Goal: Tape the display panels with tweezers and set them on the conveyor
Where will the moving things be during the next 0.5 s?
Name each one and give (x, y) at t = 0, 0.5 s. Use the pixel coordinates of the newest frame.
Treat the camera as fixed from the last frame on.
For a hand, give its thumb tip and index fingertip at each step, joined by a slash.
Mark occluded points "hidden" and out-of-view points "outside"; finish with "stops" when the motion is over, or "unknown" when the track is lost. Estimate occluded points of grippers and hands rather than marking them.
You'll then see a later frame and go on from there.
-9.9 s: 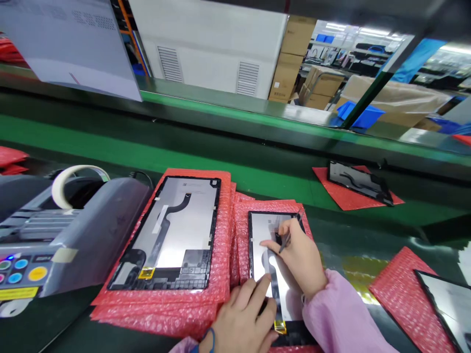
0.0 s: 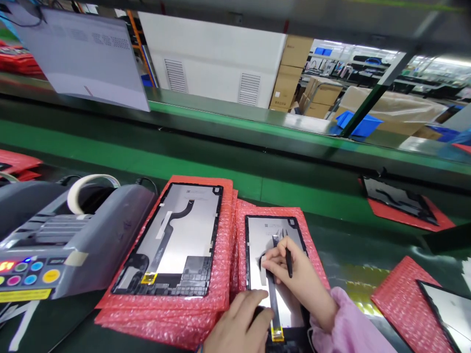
left hand: (252, 323)/(272, 311) (274, 329)/(271, 298)

